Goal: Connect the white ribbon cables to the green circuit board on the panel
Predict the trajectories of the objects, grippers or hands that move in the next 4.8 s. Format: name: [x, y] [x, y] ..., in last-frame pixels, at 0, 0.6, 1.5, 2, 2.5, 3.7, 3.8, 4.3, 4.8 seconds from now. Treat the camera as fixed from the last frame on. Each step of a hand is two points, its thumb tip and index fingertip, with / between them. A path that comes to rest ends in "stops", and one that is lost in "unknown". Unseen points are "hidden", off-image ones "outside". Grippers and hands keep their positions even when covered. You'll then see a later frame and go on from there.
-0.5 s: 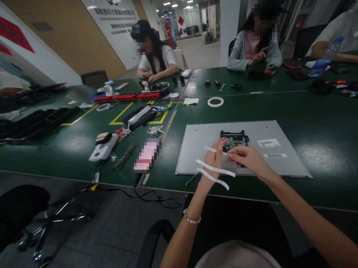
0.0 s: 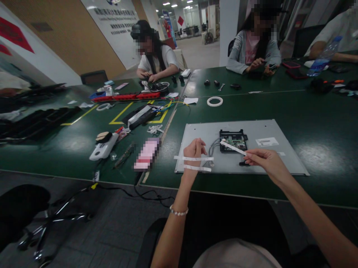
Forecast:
white tape strip: [234, 148] [235, 153] [243, 133] [242, 135] stops
white tape strip: [194, 159] [212, 159] [229, 140] [231, 142] [231, 143] [227, 152] [235, 145] [234, 159] [218, 152]
white tape strip: [197, 168] [210, 168] [226, 146] [227, 148] [227, 148] [224, 160] [217, 160] [202, 168] [202, 158]
left hand: [202, 139]/[207, 147] [226, 143]/[225, 152] [237, 132]/[240, 128] [237, 133]/[240, 134] [236, 134]/[238, 133] [231, 141]/[232, 136] [224, 141]/[225, 136] [225, 152]/[225, 154] [216, 144]/[216, 142]
right hand: [247, 156]/[244, 154] [246, 158]/[244, 157] [247, 134]/[249, 133] [249, 139]/[249, 136] [249, 141]/[250, 138] [244, 156]/[245, 154] [250, 155]/[251, 153] [244, 160]/[243, 159] [230, 164]/[223, 165]

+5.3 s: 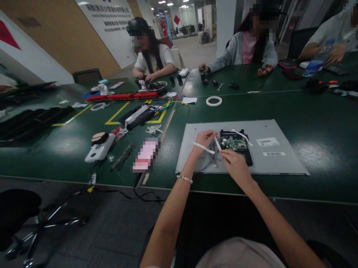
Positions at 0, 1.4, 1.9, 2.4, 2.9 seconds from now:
white tape strip: [204, 148] [207, 151] [211, 151] [250, 154] [250, 154]
left hand: [215, 134]/[218, 135] [212, 135]/[213, 124] [212, 135]/[214, 126] [240, 158]/[244, 149] [249, 169]/[253, 156]
right hand: [225, 158]/[217, 156] [219, 155]/[217, 147] [227, 154]/[224, 153] [258, 153]/[256, 153] [254, 164]/[250, 153]

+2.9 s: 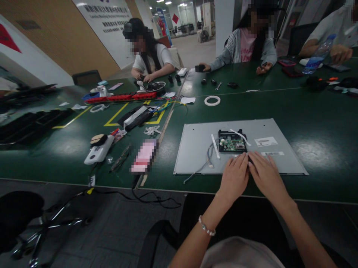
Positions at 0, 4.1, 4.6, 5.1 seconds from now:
gray metal display panel: [234, 145] hidden [297, 128] [297, 128]
green circuit board in black bracket: [232, 143] hidden hidden [285, 109]
white tape strip: [241, 136] hidden hidden [296, 101]
white tape strip: [247, 155] hidden hidden [298, 119]
left hand: [247, 170]/[250, 156] [242, 173]/[245, 170] stops

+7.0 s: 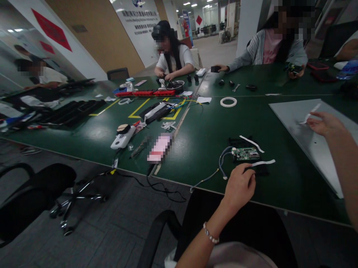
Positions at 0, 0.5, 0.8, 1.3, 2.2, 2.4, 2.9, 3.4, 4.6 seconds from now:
gray metal display panel: [321, 139] [321, 139] [321, 139] [321, 139] [330, 138] [330, 139] [310, 145] [284, 156] [260, 156]
green circuit board in black bracket: [246, 153] [246, 153] [246, 153] [246, 153] [246, 152] [246, 152] [233, 150] [231, 142] [251, 147]
white tape strip: [252, 143] [252, 143] [252, 143] [252, 142] [252, 141] [253, 141] [242, 138] [242, 131] [262, 139]
white tape strip: hidden [284, 118] [245, 126] [240, 128] [232, 129] [235, 131] [220, 127] [216, 119] hidden
white tape strip: [263, 163] [263, 163] [263, 163] [263, 163] [260, 161] [261, 161] [246, 160] [246, 155] [263, 160]
left hand: [254, 176]/[257, 174] [254, 176]/[258, 172] [241, 149]/[240, 142] [237, 123]/[244, 124] [232, 139]/[230, 138] [231, 138]/[230, 140] [219, 134]/[220, 137] [215, 126]/[216, 129] [239, 131]/[239, 133]

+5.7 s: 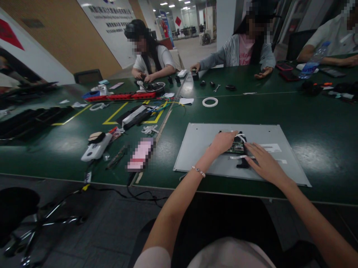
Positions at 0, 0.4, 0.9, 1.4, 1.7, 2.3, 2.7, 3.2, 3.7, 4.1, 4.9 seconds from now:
white tape strip: hidden hidden hidden hidden [246, 142] [251, 176] [246, 172] [229, 162] [217, 173] [215, 174] [208, 151]
left hand: [233, 137]/[238, 131] [233, 138]/[238, 136] [233, 139]/[236, 137] [233, 140]/[235, 138] [236, 147]/[238, 138] [240, 175]/[239, 160] [236, 176]/[236, 161] [229, 166]/[237, 161] [216, 165]/[230, 160] [203, 160]/[212, 164] [201, 162]/[206, 149]
right hand: [247, 159]/[245, 146] [248, 159]/[246, 147] [248, 162]/[247, 151] [253, 170]/[250, 159] [250, 175]/[249, 161] [254, 176]/[249, 161] [255, 177]/[252, 162] [258, 179]/[256, 165] [226, 186]/[224, 177] [226, 181]/[224, 178] [209, 162]/[209, 155]

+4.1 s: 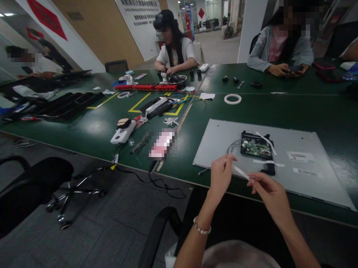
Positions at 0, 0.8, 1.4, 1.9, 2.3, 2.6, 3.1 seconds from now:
white tape strip: [241, 172] [231, 148] stops
left hand: [230, 156]/[236, 161] [223, 157]/[229, 144] [226, 156]/[232, 146] [230, 153]/[233, 146] [234, 156]/[231, 141] stops
right hand: [252, 180]/[248, 177] [232, 158]/[230, 152] [231, 161]/[230, 151] [237, 171]/[231, 167] [238, 176]/[231, 172] [238, 179]/[231, 173] [293, 176]/[289, 159]

